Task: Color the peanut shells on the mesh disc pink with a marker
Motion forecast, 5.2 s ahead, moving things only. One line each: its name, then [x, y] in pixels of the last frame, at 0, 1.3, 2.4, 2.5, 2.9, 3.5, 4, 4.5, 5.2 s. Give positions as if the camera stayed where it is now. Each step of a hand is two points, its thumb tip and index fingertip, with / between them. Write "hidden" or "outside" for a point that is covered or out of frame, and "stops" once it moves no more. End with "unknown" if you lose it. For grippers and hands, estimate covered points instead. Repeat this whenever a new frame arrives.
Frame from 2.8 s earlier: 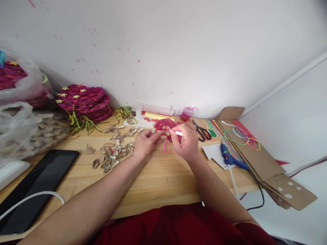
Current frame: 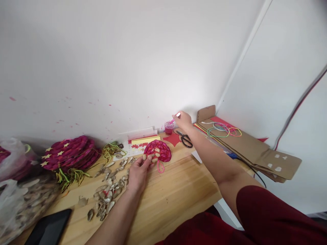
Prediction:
white and pink marker: [176, 116] [168, 141] [166, 143] [165, 145] [165, 144] [163, 147] [164, 146] [162, 148] [161, 149]
right hand: [173, 115]/[175, 118] [164, 139]/[166, 141] [163, 142]/[164, 144] [162, 143]/[163, 145] [163, 143]/[164, 144] [160, 146]/[162, 148] [160, 146]/[162, 149] [158, 148]/[161, 150] [157, 150]/[160, 152]

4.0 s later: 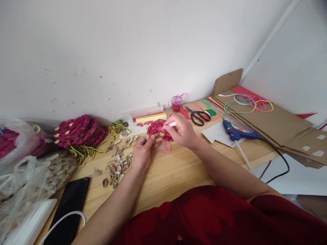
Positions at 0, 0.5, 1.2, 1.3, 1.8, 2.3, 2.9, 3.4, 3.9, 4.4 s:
right hand: [164, 126]/[166, 129] [162, 128]/[165, 131] [161, 130]/[164, 132] [161, 129]/[164, 132] [166, 124]/[168, 126] [166, 124]/[168, 126] [167, 122]/[169, 124] [168, 120]/[170, 123] stops

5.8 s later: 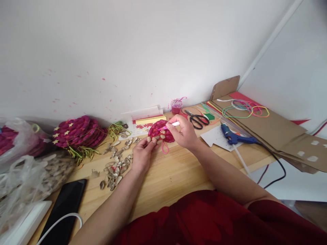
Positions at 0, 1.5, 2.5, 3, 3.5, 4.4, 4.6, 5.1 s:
white and pink marker: [171, 126] [171, 126] [180, 99] [189, 98] [172, 126] [170, 128] [171, 127] [173, 126]
right hand: [169, 124]/[170, 126] [167, 125]/[169, 127] [176, 99]/[178, 100] [185, 94]/[186, 99] [169, 124]/[171, 126] [167, 127]/[169, 129] [168, 126]/[170, 128] [170, 123]/[173, 126]

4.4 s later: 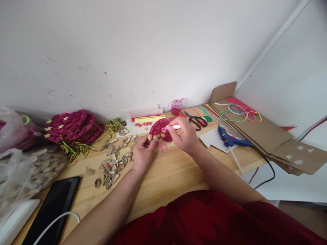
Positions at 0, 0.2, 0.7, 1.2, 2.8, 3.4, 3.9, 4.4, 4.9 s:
white and pink marker: [172, 127] [173, 126] [175, 125] [177, 123] [175, 125] [175, 124] [173, 126] [174, 126] [176, 123]
right hand: [169, 126]/[171, 128] [170, 125]/[172, 128] [172, 122]/[175, 125] [174, 119]/[178, 123] [172, 123]/[175, 126] [172, 123]/[174, 125] [171, 124]/[172, 126] [171, 125]/[173, 127] [173, 122]/[175, 124]

